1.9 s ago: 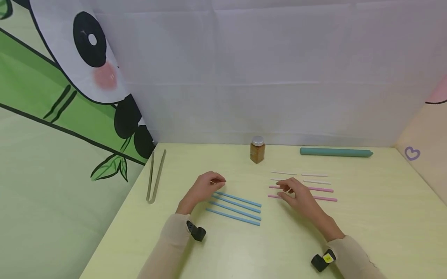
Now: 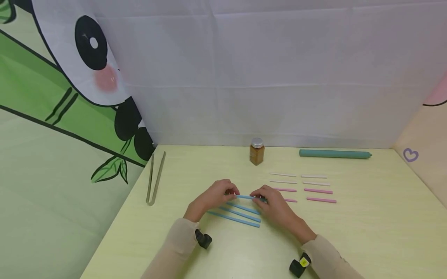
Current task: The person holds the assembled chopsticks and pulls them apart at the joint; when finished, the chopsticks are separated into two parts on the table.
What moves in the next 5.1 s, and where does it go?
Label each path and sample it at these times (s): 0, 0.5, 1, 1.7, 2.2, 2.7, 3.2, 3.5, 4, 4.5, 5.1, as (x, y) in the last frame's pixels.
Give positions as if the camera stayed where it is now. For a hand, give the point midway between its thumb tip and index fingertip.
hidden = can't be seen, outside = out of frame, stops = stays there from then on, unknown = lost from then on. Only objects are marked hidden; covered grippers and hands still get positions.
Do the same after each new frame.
blue chopstick thin half: (232, 195) (235, 193) (230, 191) (231, 188) (265, 199) (281, 206) (284, 208) (286, 207) (287, 206) (287, 206) (292, 207)
blue chopstick thick half: (256, 198) (258, 197) (264, 194) (303, 195) (322, 205) (325, 209) stops
left hand: (231, 196) (237, 194) (226, 190) (228, 188) (261, 198) (276, 205) (279, 205) (279, 204) (280, 204) (280, 204) (269, 191)
right hand: (245, 198) (246, 197) (253, 194) (291, 193) (310, 204) (314, 207) (311, 207) (311, 207) (311, 207) (312, 206) (302, 200)

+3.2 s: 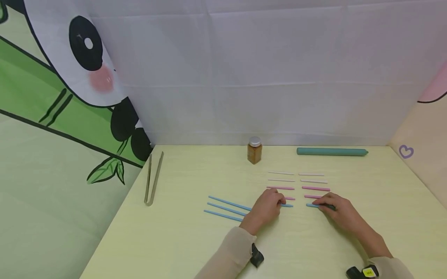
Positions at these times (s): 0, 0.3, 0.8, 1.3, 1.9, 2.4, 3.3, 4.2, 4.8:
blue chopstick thin half: (221, 200) (221, 200) (221, 200) (221, 200) (221, 200) (221, 200) (223, 199) (227, 197) (236, 197)
blue chopstick thick half: (245, 208) (245, 208) (245, 208) (245, 208) (245, 208) (245, 208) (246, 208) (250, 202) (259, 199)
left hand: (276, 203) (277, 203) (277, 203) (278, 203) (266, 190) (227, 185) (214, 197) (217, 195) (234, 197)
right hand: (309, 205) (309, 205) (309, 205) (310, 204) (299, 198) (273, 198) (249, 210) (250, 204) (248, 200)

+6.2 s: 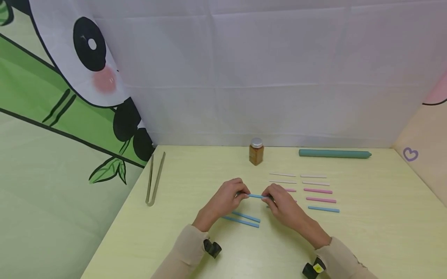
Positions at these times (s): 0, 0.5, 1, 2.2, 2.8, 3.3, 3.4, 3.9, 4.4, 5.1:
blue chopstick thin half: (242, 195) (238, 193) (234, 191) (287, 219) stops
blue chopstick thick half: (265, 198) (303, 191) (327, 198) (326, 219) (326, 219) (321, 219) stops
blue chopstick thin half: (233, 212) (233, 212) (233, 212) (233, 212) (233, 212) (233, 212) (233, 212) (233, 212) (233, 212) (220, 208)
right hand: (256, 198) (290, 190) (316, 198) (315, 219) (316, 218) (308, 210) (304, 207) (270, 203) (245, 212) (243, 215)

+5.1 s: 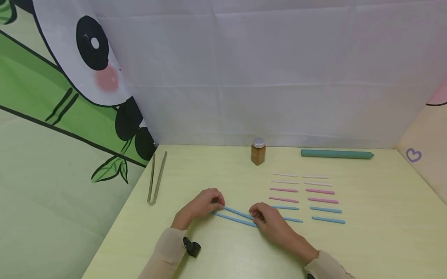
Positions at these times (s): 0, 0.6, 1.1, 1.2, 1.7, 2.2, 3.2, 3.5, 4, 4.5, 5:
blue chopstick thin half: (226, 208) (230, 203) (235, 201) (237, 201) (220, 189) (238, 199) (291, 234) (293, 235) stops
blue chopstick thick half: (249, 216) (254, 210) (259, 208) (260, 208) (275, 202) (299, 203) (332, 233) stops
left hand: (218, 205) (223, 201) (237, 204) (238, 203) (224, 190) (237, 199) (287, 232) (289, 233) (284, 223) (235, 198) (215, 207)
right hand: (245, 215) (246, 210) (246, 207) (247, 206) (263, 201) (288, 204) (317, 230) (318, 231) (313, 223) (277, 212) (245, 221)

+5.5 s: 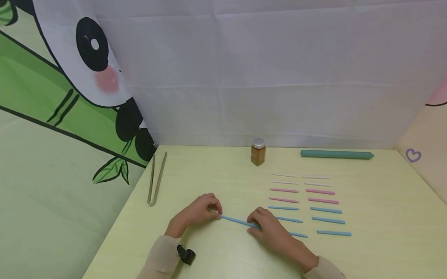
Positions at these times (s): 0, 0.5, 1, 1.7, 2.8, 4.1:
blue chopstick thin half: (222, 217) (224, 216) (232, 214) (239, 210) (244, 209) (250, 209)
blue chopstick thick half: (247, 223) (250, 221) (256, 214) (261, 211) (267, 210) (271, 210)
left hand: (215, 215) (215, 212) (230, 212) (237, 210) (242, 208) (244, 207)
right hand: (242, 225) (244, 220) (245, 215) (251, 212) (256, 210) (262, 211)

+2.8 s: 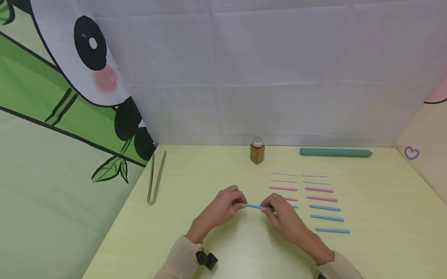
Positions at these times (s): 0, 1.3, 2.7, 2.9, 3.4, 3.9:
right hand: (255, 209) (260, 209) (263, 208) stops

